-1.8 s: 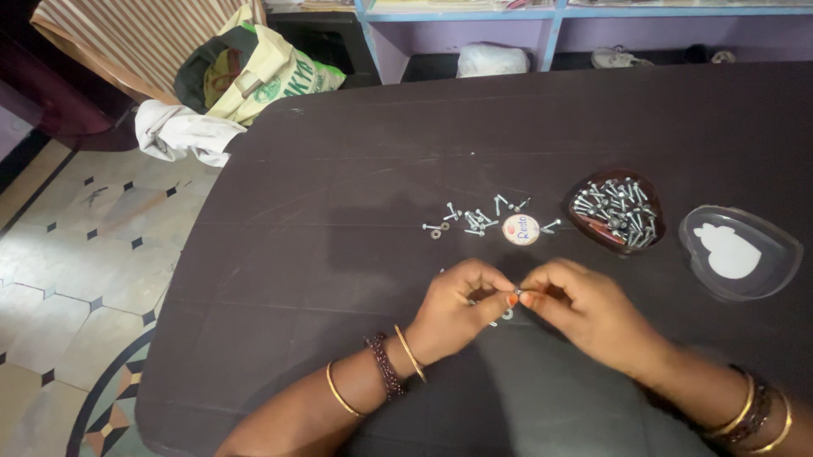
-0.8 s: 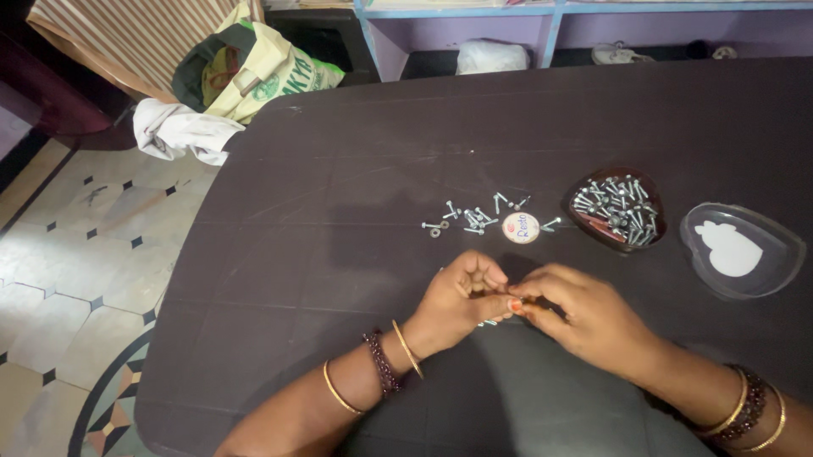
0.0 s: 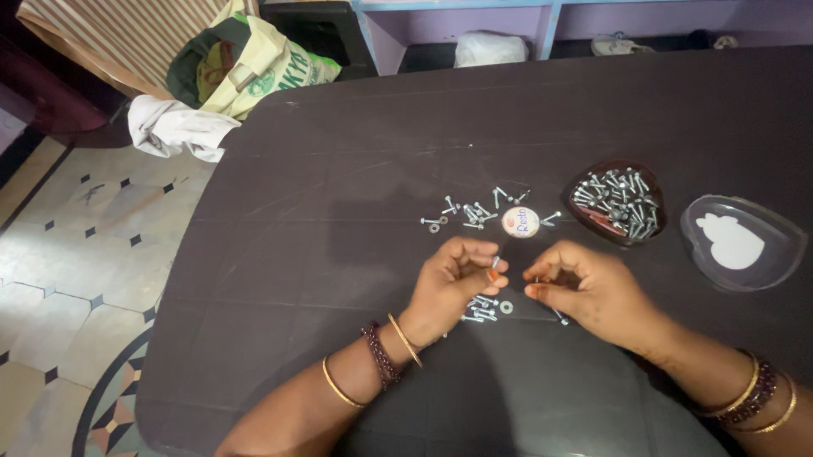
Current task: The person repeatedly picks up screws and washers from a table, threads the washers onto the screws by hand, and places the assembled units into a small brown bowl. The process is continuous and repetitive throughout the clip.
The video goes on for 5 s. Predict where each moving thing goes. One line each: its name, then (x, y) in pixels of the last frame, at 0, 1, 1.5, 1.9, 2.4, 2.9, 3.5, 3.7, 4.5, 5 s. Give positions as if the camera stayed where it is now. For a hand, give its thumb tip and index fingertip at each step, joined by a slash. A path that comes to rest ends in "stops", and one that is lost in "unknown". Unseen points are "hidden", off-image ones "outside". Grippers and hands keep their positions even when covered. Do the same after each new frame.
small silver screw: (495, 263) (497, 270) (517, 301) (515, 294) (633, 183) hidden hidden hidden hidden hidden
left hand: (494, 271)/(493, 251) (499, 277)/(503, 254) (513, 307)/(518, 257) (505, 296)/(508, 258) (516, 295)/(517, 267) (517, 296)/(518, 272) (515, 299)/(519, 274) stops
right hand: (530, 292)/(530, 278) (655, 192)/(644, 175) (526, 305)/(517, 297) (522, 303)/(524, 291) (633, 193)/(643, 188) (630, 198)/(633, 187) (634, 200)/(633, 186) (633, 200)/(628, 186) (622, 197)/(611, 187) (613, 209)/(624, 209)

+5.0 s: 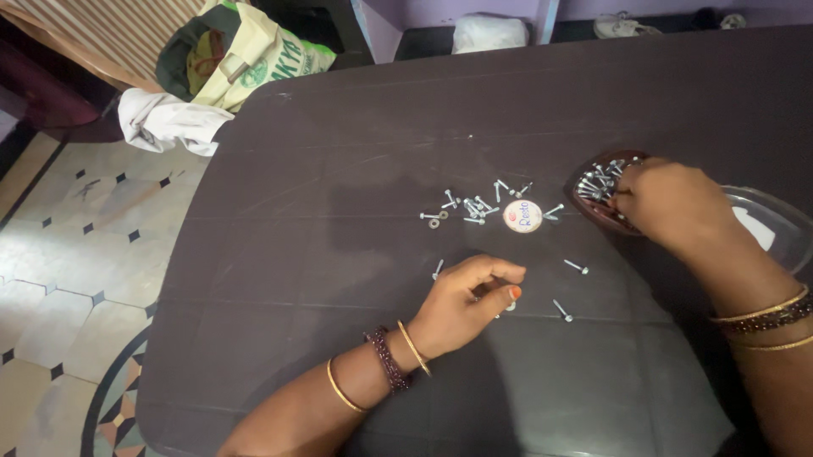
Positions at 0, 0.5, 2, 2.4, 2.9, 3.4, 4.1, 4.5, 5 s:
left hand: (514, 293)/(519, 276) (515, 293)/(520, 277) (518, 296)/(526, 280) (518, 296)/(526, 279) (520, 309)/(528, 295) (520, 312)/(526, 298) (513, 319)/(517, 310) (499, 287)/(491, 264) (497, 269)/(494, 255)
right hand: (617, 200)/(628, 200) (659, 175)/(655, 167) (638, 189)/(645, 187) (645, 179)/(629, 166) (671, 194)/(665, 181) (643, 180)/(652, 169) (558, 241)/(554, 235) (519, 251)/(510, 234) (518, 265)/(512, 252)

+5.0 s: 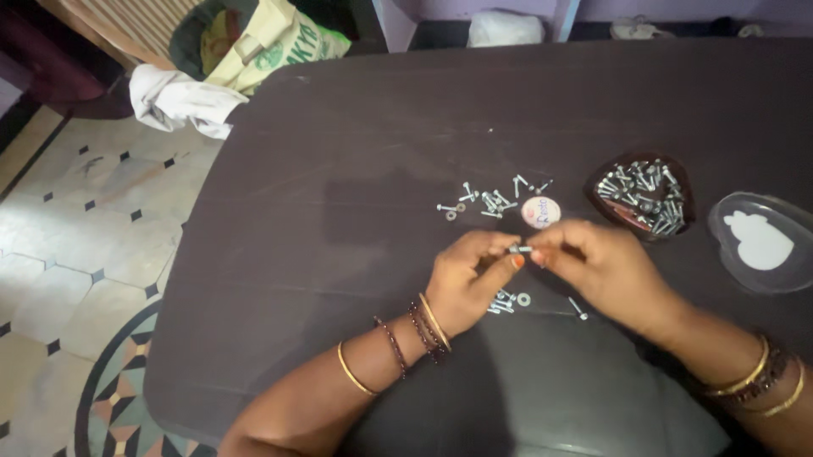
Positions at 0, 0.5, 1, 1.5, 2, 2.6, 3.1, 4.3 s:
silver screw with washer: (521, 250) (540, 279) (536, 294) (535, 297) (536, 287) (543, 288) (543, 299) (543, 300)
left hand: (517, 260)/(515, 245) (537, 287)/(537, 272) (536, 306)/(541, 289) (534, 304)/(529, 291) (531, 290)/(528, 280) (534, 293)/(534, 282) (539, 308)/(540, 293) (537, 309)/(539, 295)
right hand: (538, 257)/(532, 244) (551, 290)/(551, 276) (561, 296)/(553, 312) (553, 300)/(550, 304) (551, 305)/(552, 289) (554, 299)/(555, 295) (556, 297)/(551, 313) (558, 301)/(550, 316)

